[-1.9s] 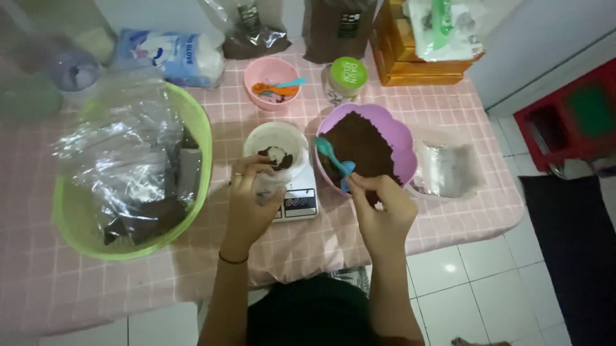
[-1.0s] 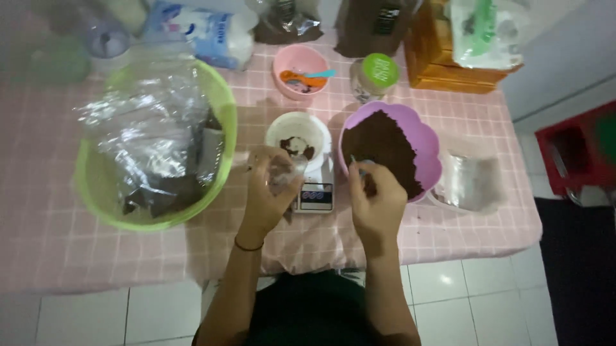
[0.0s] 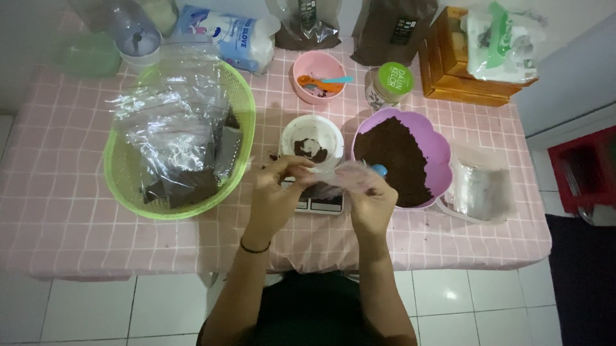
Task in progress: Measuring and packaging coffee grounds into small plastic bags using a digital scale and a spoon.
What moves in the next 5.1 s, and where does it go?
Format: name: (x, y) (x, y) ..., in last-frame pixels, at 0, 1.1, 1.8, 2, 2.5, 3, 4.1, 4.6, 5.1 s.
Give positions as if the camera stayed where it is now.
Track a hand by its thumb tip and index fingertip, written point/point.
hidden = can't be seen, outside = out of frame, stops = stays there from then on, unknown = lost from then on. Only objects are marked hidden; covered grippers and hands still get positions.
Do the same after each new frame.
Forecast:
small clear plastic bag of coffee grounds: (332, 180) (347, 171) (350, 179) (350, 186) (343, 176) (337, 181) (323, 189) (335, 182) (332, 180)
left hand: (321, 176)/(315, 167) (333, 173)/(328, 166) (324, 179)/(326, 176) (326, 187)/(317, 183) (302, 156)/(310, 162) (309, 160)/(320, 169) (274, 159)/(279, 186) (303, 165)/(321, 179) (291, 170)/(294, 155)
right hand: (334, 175)/(338, 175) (381, 167)/(379, 159) (382, 175)/(382, 167) (380, 174)/(380, 167) (371, 173)/(370, 163) (371, 172)/(372, 173) (352, 180)/(354, 181) (369, 179)/(372, 180) (367, 176)/(368, 174)

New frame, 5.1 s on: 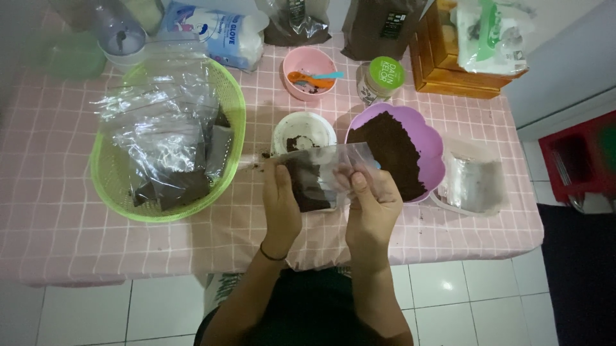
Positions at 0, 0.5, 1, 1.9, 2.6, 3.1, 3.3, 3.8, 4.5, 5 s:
small clear plastic bag of coffee grounds: (324, 177) (331, 183) (313, 192) (319, 198) (314, 217) (307, 223) (317, 213) (319, 206) (311, 193) (315, 199)
left hand: (283, 168)/(285, 153) (304, 180)/(301, 183) (306, 178)/(300, 195) (315, 188)/(312, 181) (305, 191)/(314, 203) (310, 188)/(317, 212) (309, 219)/(321, 211) (301, 198)/(297, 200) (299, 176)/(302, 173) (302, 186)/(303, 203)
right hand: (359, 172)/(360, 170) (332, 178)/(346, 174) (318, 187)/(313, 181) (319, 189)/(318, 187) (319, 202)/(319, 207) (317, 224)/(321, 210) (324, 220)/(337, 217) (312, 214)/(332, 220) (326, 195)/(316, 217) (345, 181)/(318, 183)

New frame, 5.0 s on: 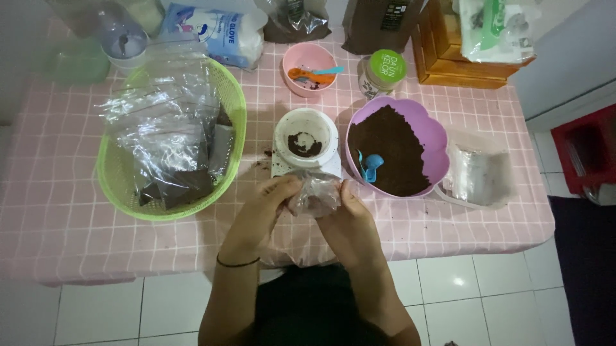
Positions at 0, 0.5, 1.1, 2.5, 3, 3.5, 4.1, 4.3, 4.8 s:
left hand: (302, 181)/(303, 198) (313, 188)/(314, 204) (291, 173)/(302, 191) (304, 185)/(287, 157) (306, 192)/(290, 158) (313, 199)/(298, 158) (302, 197)/(300, 162) (302, 201)/(299, 163) (309, 198)/(304, 170)
right hand: (343, 175)/(316, 178) (345, 193)/(348, 214) (336, 194)/(344, 207) (330, 192)/(327, 193) (316, 200)/(320, 193) (323, 199)/(325, 187) (330, 201)/(337, 199) (340, 193)/(343, 196) (331, 192)/(326, 184)

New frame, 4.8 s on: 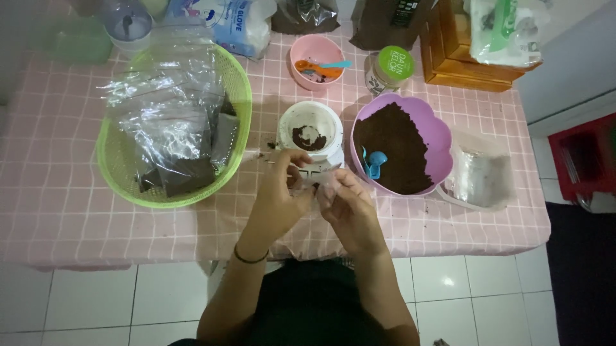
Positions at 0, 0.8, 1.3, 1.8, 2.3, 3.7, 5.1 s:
small clear plastic bag of coffee grounds: (319, 184) (322, 192) (323, 192) (332, 192) (321, 186) (325, 189) (329, 186)
left hand: (315, 192)/(312, 163) (305, 187)/(307, 179) (307, 190)/(307, 183) (325, 200)/(327, 181) (303, 185)/(299, 168) (313, 183)/(313, 179) (306, 153)/(327, 157)
right hand: (338, 186)/(332, 178) (345, 178)/(338, 191) (337, 188)/(358, 168) (345, 187)/(350, 182) (343, 199)/(365, 163) (331, 205)/(344, 180) (340, 197)/(339, 193)

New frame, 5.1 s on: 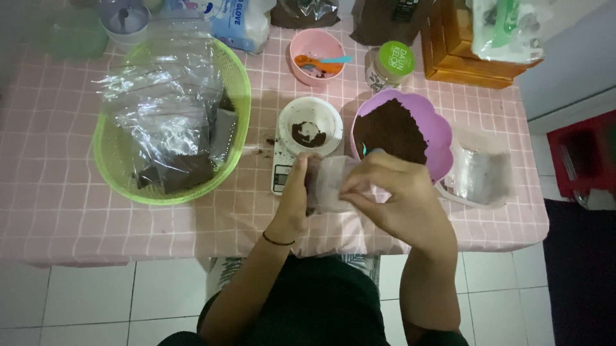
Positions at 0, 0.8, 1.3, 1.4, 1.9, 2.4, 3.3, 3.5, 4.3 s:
small clear plastic bag of coffee grounds: (328, 185) (318, 185) (291, 175) (291, 174) (312, 165) (396, 133) (396, 142) (398, 143) (412, 150)
clear round plastic cup: (310, 126) (310, 126) (310, 126) (309, 126) (349, 122) (490, 122) (494, 128) (494, 127) (546, 92)
left hand: (305, 151)/(326, 155) (305, 157)/(315, 171) (272, 148)/(289, 161) (274, 147)/(290, 161) (295, 127)/(312, 144) (390, 107)/(391, 121) (385, 117)/(393, 128) (388, 120)/(394, 131) (405, 123)/(415, 134)
right hand: (339, 197)/(338, 192) (332, 197)/(324, 182) (328, 127)/(347, 119) (327, 130)/(343, 119) (371, 134)/(375, 114) (506, 142)/(514, 131) (503, 146)/(511, 146) (501, 147)/(509, 146) (546, 120)/(561, 121)

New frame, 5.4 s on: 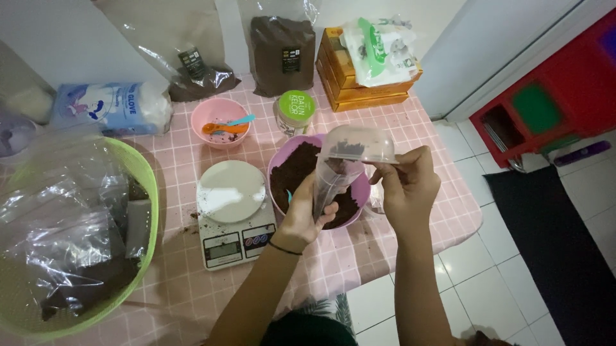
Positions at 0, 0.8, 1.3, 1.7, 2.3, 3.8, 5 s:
small clear plastic bag of coffee grounds: (331, 185) (325, 189) (318, 181) (199, 246) (183, 254) (250, 219) (255, 239)
clear round plastic cup: (360, 147) (357, 163) (372, 146) (281, 170) (222, 194) (208, 208) (208, 208)
left hand: (326, 168)/(331, 180) (321, 163)/(326, 180) (308, 168)/(317, 180) (191, 187)/(233, 164) (148, 215)/(182, 221) (228, 212)/(215, 206) (250, 230)/(242, 238)
right hand: (381, 159)/(396, 165) (387, 162)/(395, 175) (373, 159)/(393, 160) (304, 181)/(310, 175) (245, 192)/(248, 184) (274, 212)/(266, 223) (274, 239)/(275, 230)

